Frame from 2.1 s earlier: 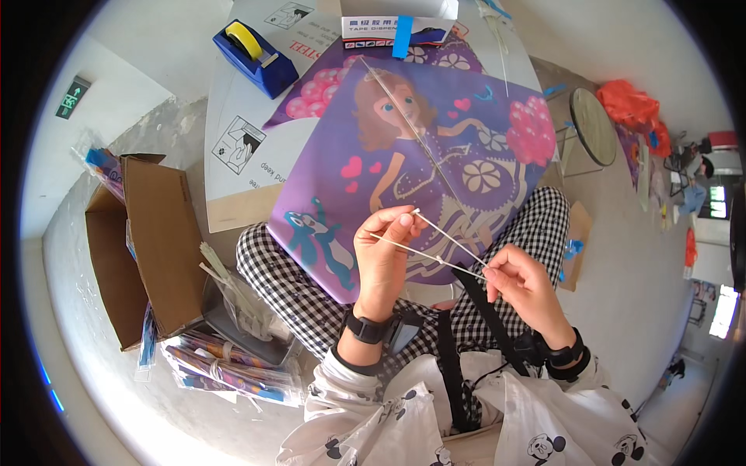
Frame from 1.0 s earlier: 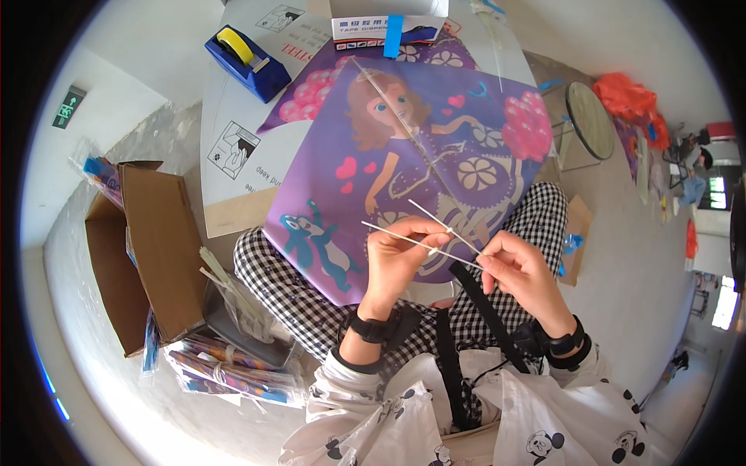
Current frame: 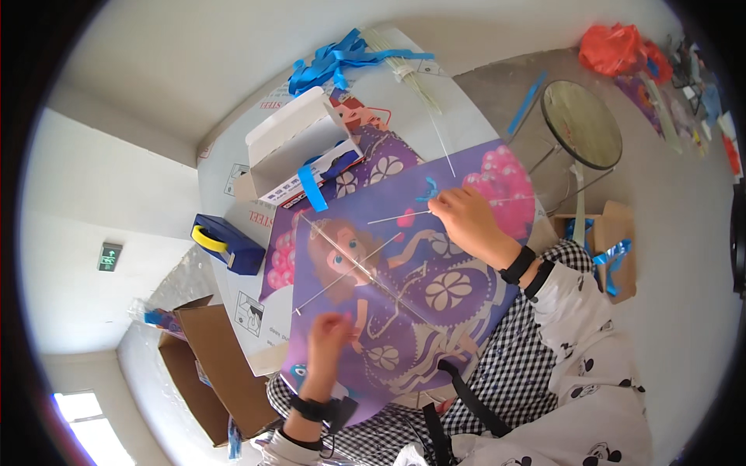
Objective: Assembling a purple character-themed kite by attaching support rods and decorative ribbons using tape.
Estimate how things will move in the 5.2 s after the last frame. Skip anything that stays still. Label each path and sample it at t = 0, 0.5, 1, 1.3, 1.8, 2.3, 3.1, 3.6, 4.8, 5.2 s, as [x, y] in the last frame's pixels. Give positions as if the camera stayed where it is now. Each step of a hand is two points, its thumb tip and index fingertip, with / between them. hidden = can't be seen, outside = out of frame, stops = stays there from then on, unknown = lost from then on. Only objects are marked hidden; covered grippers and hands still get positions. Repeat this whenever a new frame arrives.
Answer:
thin white support rod: [449, 210] [451, 215] [435, 202] [427, 201] [428, 199] [428, 194] [428, 193] [432, 191] stops
left hand: [344, 318]/[343, 312] [399, 299]/[377, 262] [377, 271]/[367, 253] [378, 247]/[369, 230] [381, 242]/[370, 213] stops
right hand: [445, 212]/[437, 207] [434, 226]/[433, 221] [413, 221]/[414, 218] [409, 211]/[405, 207] [415, 204]/[411, 203] [419, 201]/[415, 199] [404, 208]/[407, 199] [436, 199]/[437, 191] stops

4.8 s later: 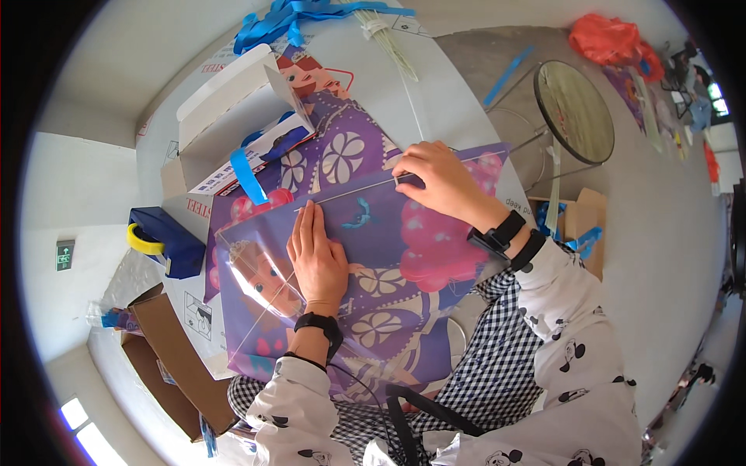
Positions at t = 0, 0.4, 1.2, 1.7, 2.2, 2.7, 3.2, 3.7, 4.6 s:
long strip of clear tape: hidden hidden hidden hidden [166, 244] [243, 309] [250, 317] [263, 312] [375, 187]
left hand: [327, 240]/[317, 206] [327, 239]/[320, 205] [318, 332]/[310, 303] [197, 280]/[195, 266] [203, 265]/[202, 248] [182, 260]/[205, 235] [173, 258]/[196, 245] [195, 252]/[204, 248] [218, 244]/[221, 233]
right hand: [402, 186]/[402, 175] [403, 186]/[403, 173] [349, 232]/[334, 212] [175, 242]/[184, 225] [160, 243]/[173, 241] [315, 377]/[323, 376] [339, 377]/[352, 376] [344, 380]/[360, 377] [517, 185]/[510, 168]

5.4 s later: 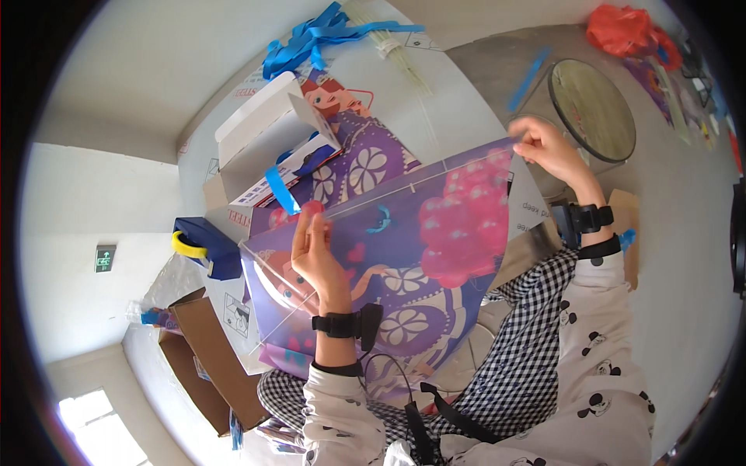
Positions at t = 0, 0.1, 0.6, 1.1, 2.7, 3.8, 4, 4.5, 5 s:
long strip of clear tape: [414, 177] [414, 177] [409, 182] [413, 179] [387, 192] [396, 184] [395, 184] [397, 181] [402, 175]
left hand: [314, 218]/[309, 208] [315, 219]/[309, 211] [313, 217]/[313, 219] [316, 220]/[316, 218] [303, 228]/[299, 229] [327, 222]/[298, 211] [328, 221]/[299, 212] [325, 220]/[298, 212] [318, 218]/[305, 214]
right hand: [516, 145]/[518, 147] [517, 146]/[520, 147] [506, 142]/[512, 142] [513, 143]/[510, 138] [460, 143]/[451, 125] [480, 152]/[482, 124] [480, 151]/[484, 125] [476, 150]/[483, 126] [503, 121]/[502, 111]

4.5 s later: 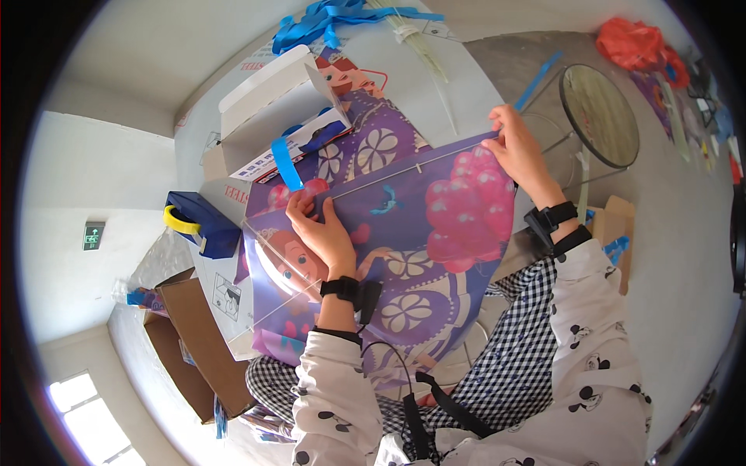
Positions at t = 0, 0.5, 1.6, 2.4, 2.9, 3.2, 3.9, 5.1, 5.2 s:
long strip of clear tape: [406, 165] [413, 159] [414, 161] [420, 164] stops
left hand: [328, 201]/[300, 192] [322, 199]/[308, 193] [315, 198]/[313, 195] [349, 225]/[321, 191] [332, 206]/[305, 169] stops
right hand: [486, 142]/[495, 119] [515, 116]/[516, 106] [511, 118]/[516, 116] [517, 140]/[522, 117] [525, 138]/[517, 112] [531, 143]/[519, 117] [530, 143]/[516, 115] [528, 137]/[517, 112] [528, 135]/[519, 111]

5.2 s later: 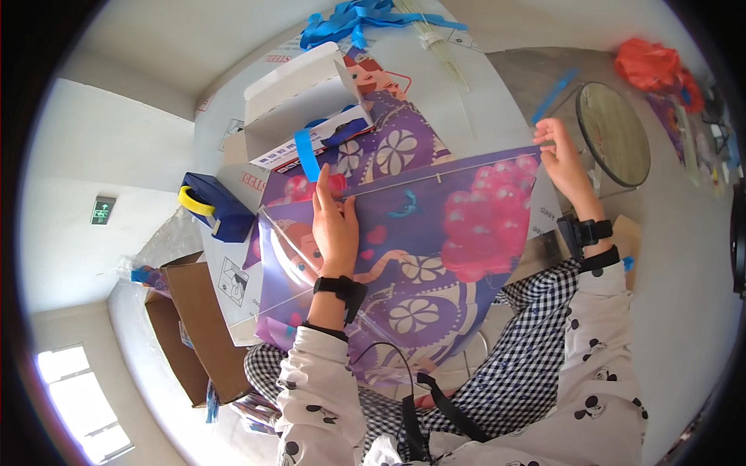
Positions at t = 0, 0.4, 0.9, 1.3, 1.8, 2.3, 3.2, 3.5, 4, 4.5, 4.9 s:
left hand: [349, 199]/[325, 166] [330, 203]/[325, 185] [334, 192]/[334, 198] [336, 192]/[336, 197] [337, 193]/[335, 200] [336, 193]/[335, 199] [337, 192]/[335, 199] [340, 192]/[336, 200] [340, 192]/[328, 198] [334, 201]/[324, 195] [423, 214]/[409, 176]
right hand: [545, 150]/[537, 125] [531, 143]/[533, 132] [531, 144]/[535, 141] [529, 149]/[534, 146] [528, 150]/[533, 148] [524, 150]/[530, 150] [527, 150]/[531, 149] [526, 149]/[530, 147] [525, 152]/[535, 141] [529, 152]/[539, 148] [448, 168]/[438, 155]

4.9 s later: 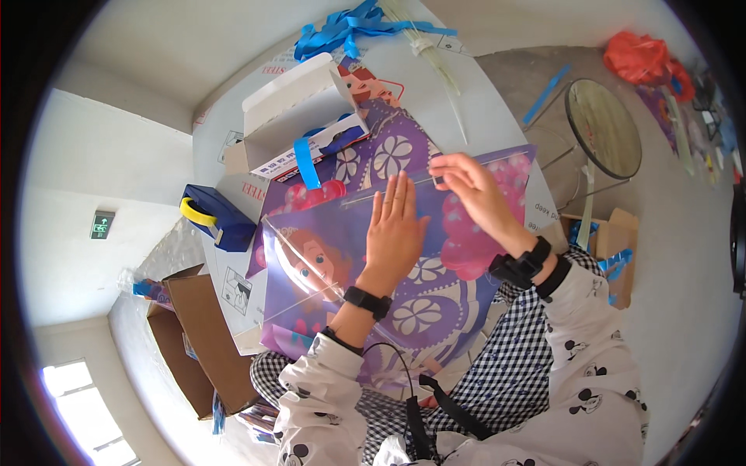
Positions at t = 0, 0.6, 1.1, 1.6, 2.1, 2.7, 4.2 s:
long strip of clear tape: [424, 177] [424, 177] [424, 177] [424, 177] [439, 171] [436, 178] [436, 178]
left hand: [424, 217]/[409, 181] [420, 225]/[402, 184] [384, 233]/[361, 197] [400, 228]/[384, 193] [364, 252]/[348, 230] [268, 241]/[259, 225] [271, 264]/[263, 246]
right hand: [447, 172]/[437, 160] [470, 170]/[467, 157] [512, 157]/[508, 140] [502, 189]/[495, 168] [516, 178]/[513, 161] [239, 240]/[236, 220] [276, 245]/[286, 245]

